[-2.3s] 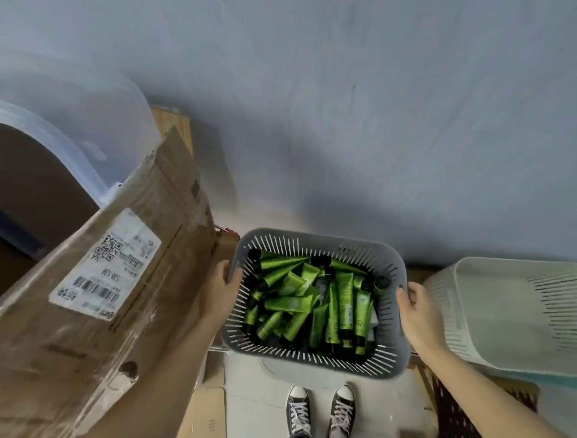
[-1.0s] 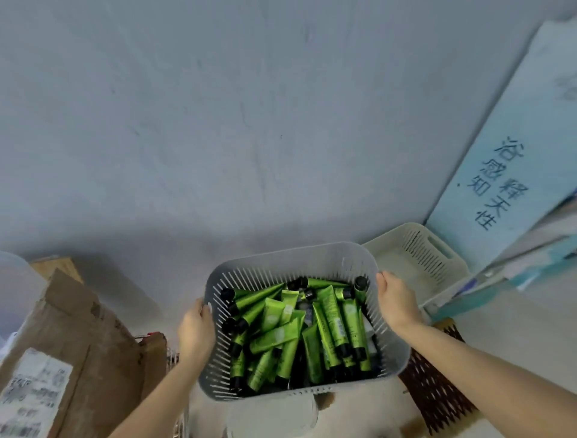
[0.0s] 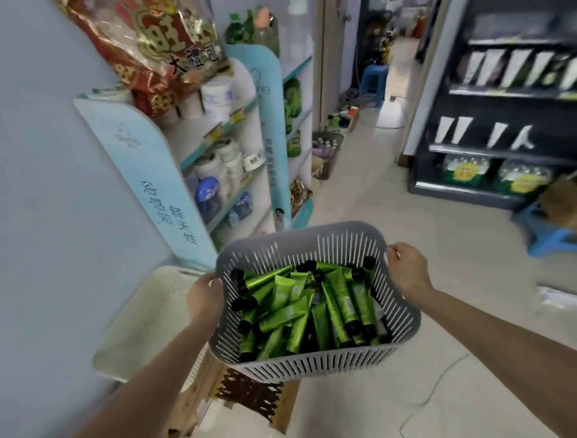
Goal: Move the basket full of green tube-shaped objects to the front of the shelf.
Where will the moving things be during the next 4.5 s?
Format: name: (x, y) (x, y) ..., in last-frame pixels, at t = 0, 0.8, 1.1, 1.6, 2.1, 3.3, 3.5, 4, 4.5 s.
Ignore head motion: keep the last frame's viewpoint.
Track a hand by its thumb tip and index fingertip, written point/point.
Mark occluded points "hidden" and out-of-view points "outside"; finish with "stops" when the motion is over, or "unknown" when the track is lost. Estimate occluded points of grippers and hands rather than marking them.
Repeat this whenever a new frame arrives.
gray slotted plastic basket: (312, 303) (432, 211) (458, 192) (493, 150) (514, 124) outside outside outside outside
left hand: (216, 277)/(222, 274) (372, 162)/(374, 171) (401, 148)/(400, 156) (442, 116)/(442, 124) (475, 96)/(475, 103) outside outside outside outside
right hand: (394, 248)/(388, 257) (541, 206)/(528, 214) (565, 190)/(551, 195) outside/(576, 148) outside outside outside outside outside

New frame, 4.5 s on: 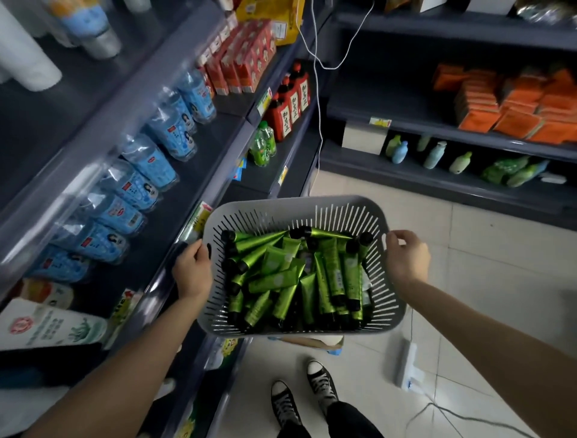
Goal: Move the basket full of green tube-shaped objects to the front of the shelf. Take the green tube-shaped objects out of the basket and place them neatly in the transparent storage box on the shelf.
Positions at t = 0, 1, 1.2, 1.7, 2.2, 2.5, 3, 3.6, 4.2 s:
green tube with black cap: (273, 281) (273, 281) (283, 275) (272, 264) (228, 235) (110, 193) hidden hidden outside
green tube with black cap: (333, 271) (333, 271) (333, 271) (340, 268) (310, 221) (233, 157) outside outside outside
left hand: (203, 245)/(206, 244) (274, 289)/(277, 265) (272, 292)/(274, 270) (279, 274)/(266, 254) (245, 239)/(227, 233) (141, 183)/(124, 201) unknown
right hand: (394, 231)/(388, 232) (352, 255)/(345, 244) (349, 268)/(344, 258) (336, 268)/(340, 274) (297, 230)/(302, 234) (182, 155)/(189, 167) unknown

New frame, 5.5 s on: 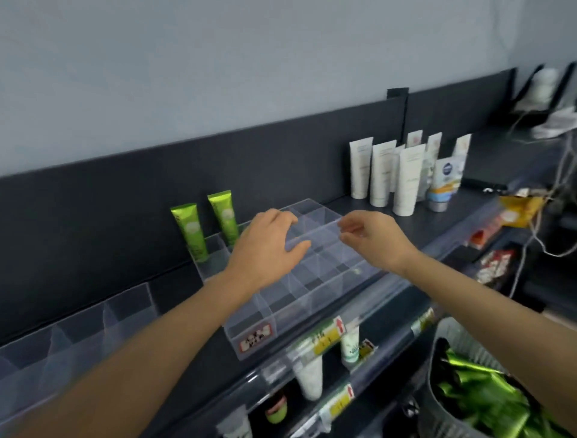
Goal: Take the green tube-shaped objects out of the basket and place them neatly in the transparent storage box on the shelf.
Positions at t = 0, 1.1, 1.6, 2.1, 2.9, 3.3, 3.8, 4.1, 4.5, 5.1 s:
green tube with black cap: hidden (514, 384) (501, 401) (484, 369) (457, 219) (339, 168) (267, 185) (265, 198) (259, 203) (266, 198)
green tube with black cap: outside outside outside (522, 423) (502, 214) (402, 174) (301, 174) (288, 187) (288, 189) (328, 189)
left hand: (307, 240)/(295, 220) (513, 379)/(497, 363) (498, 391)/(490, 388) (476, 352)/(472, 346) (431, 190)/(430, 194) (315, 144)/(318, 147) (259, 164)/(259, 166) (258, 182)/(256, 183) (256, 193)/(254, 183) (308, 186)/(299, 165)
right hand: (341, 235)/(339, 226) outside (558, 419)/(565, 431) (529, 401)/(530, 400) (475, 178)/(477, 183) (385, 142)/(383, 147) (295, 151)/(291, 155) (280, 169)/(276, 174) (281, 177)/(275, 175) (331, 182)/(328, 161)

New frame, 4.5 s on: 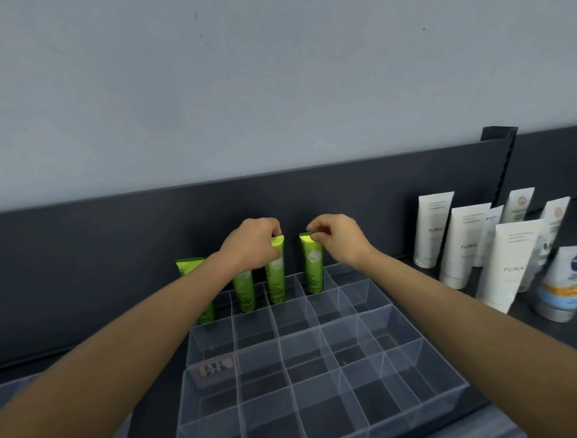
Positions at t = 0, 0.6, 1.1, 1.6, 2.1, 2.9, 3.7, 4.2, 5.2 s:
green tube with black cap: (313, 263) (358, 298) stops
green tube with black cap: hidden hidden outside outside outside outside outside (374, 258) (319, 252)
green tube with black cap: outside outside outside outside outside outside outside (447, 265) (352, 258)
left hand: (278, 251)/(279, 237) (340, 262)/(335, 230) outside outside outside outside outside (383, 234)/(358, 226) (326, 233)/(315, 231)
right hand: (313, 233)/(307, 229) (376, 261)/(377, 228) outside outside outside outside outside (445, 224)/(449, 233) (351, 251)/(335, 223)

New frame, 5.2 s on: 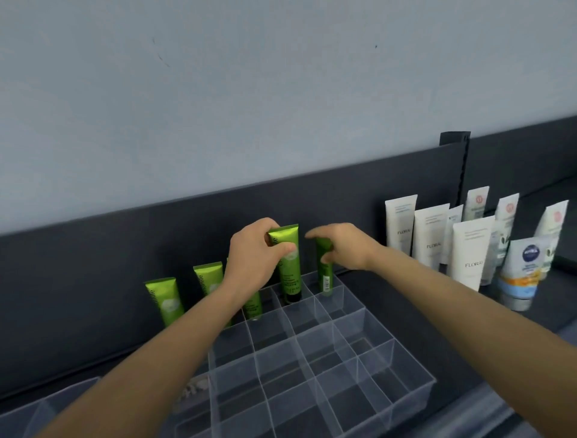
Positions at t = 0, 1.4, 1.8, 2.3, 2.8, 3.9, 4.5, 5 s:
green tube with black cap: (288, 262) (292, 280) stops
green tube with black cap: (325, 265) (313, 260) stops
green tube with black cap: outside outside outside outside outside outside (504, 369) (251, 275)
green tube with black cap: outside outside outside outside outside outside (505, 353) (348, 256)
left hand: (295, 243)/(283, 241) (293, 254)/(288, 236) (433, 307)/(417, 279) outside outside outside (490, 320)/(452, 290) (261, 251)/(246, 247)
right hand: (324, 258)/(307, 232) (337, 258)/(338, 229) (471, 304)/(465, 278) outside outside outside (514, 291)/(503, 297) (360, 222)/(355, 226)

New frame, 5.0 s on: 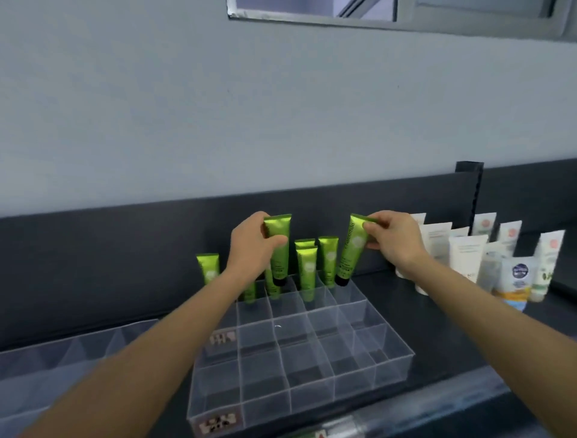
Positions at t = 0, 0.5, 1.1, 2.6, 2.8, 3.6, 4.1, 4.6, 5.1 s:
green tube with black cap: (279, 248) (270, 256) (272, 274) hidden hidden hidden hidden hidden (308, 287)
green tube with black cap: (352, 248) (335, 255) (335, 265) hidden hidden hidden hidden hidden (368, 279)
green tube with black cap: hidden hidden hidden outside outside outside outside outside (543, 405)
left hand: (287, 236)/(276, 232) (280, 246)/(272, 245) (274, 262)/(268, 252) outside outside outside outside outside (546, 434)/(524, 414)
right hand: (366, 224)/(360, 226) (341, 236)/(337, 239) (341, 246)/(348, 237) outside outside outside outside outside outside

